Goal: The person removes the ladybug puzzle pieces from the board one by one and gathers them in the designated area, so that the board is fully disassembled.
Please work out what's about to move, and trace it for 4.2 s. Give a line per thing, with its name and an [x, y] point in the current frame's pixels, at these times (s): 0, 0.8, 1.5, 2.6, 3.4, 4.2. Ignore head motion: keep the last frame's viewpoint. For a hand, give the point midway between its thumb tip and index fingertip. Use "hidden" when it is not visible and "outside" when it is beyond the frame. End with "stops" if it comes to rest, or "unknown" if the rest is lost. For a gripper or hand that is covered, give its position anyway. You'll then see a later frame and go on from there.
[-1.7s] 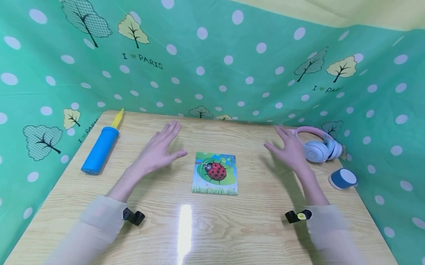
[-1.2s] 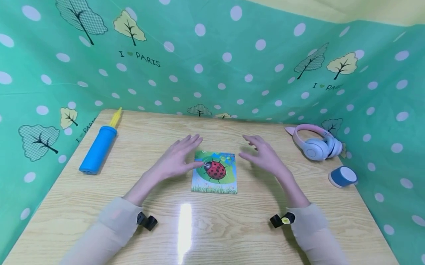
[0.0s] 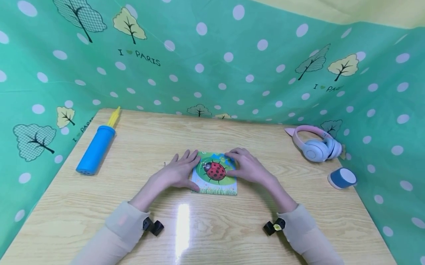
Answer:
left hand: [197, 174] [207, 174] unknown

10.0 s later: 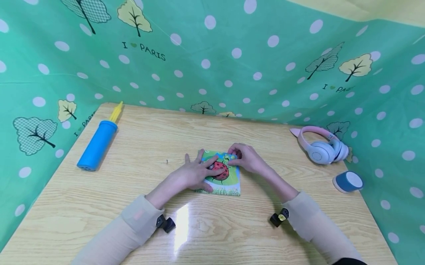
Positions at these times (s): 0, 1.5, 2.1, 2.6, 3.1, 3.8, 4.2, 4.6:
blue and green corner puzzle piece: [230, 158] [259, 154] [274, 155] [279, 158] stops
right hand: [225, 160] [258, 149] [274, 150] [278, 153] [278, 153] [277, 155] [277, 153] [266, 143]

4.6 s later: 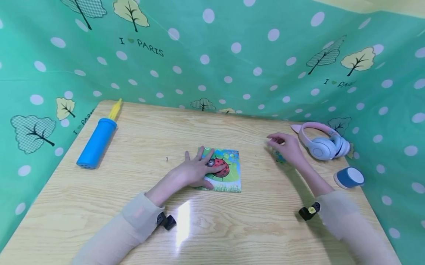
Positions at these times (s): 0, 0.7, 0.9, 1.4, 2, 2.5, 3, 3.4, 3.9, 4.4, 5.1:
blue, green and red edge puzzle piece: [220, 155] [220, 155] [220, 155] [220, 155] [219, 154] [219, 154] [219, 154] [219, 154] [219, 153] [219, 153] [242, 151]
right hand: [266, 140] [226, 154] [222, 156] [219, 157] [220, 156] [221, 156] [222, 156] [221, 155] [220, 154] [221, 152] [245, 148]

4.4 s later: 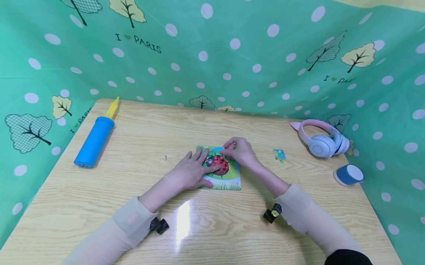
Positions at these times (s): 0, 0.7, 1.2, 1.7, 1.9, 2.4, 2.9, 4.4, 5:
blue, green and red edge puzzle piece: [218, 151] [242, 149] [259, 149] [262, 150] stops
right hand: [220, 151] [245, 146] [263, 147] [266, 148] [267, 148] [267, 149] [267, 149] [213, 151] [207, 153]

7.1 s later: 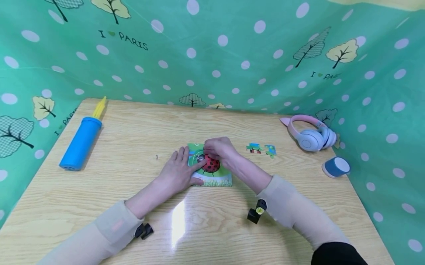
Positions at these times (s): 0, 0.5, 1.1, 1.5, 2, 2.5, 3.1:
green corner puzzle piece with ladybug head: [196, 151] [195, 148] [196, 148] [214, 141] [239, 143] [238, 145] [239, 147]
right hand: [202, 145] [197, 144] [195, 142] [213, 136] [238, 139] [239, 143] [236, 142]

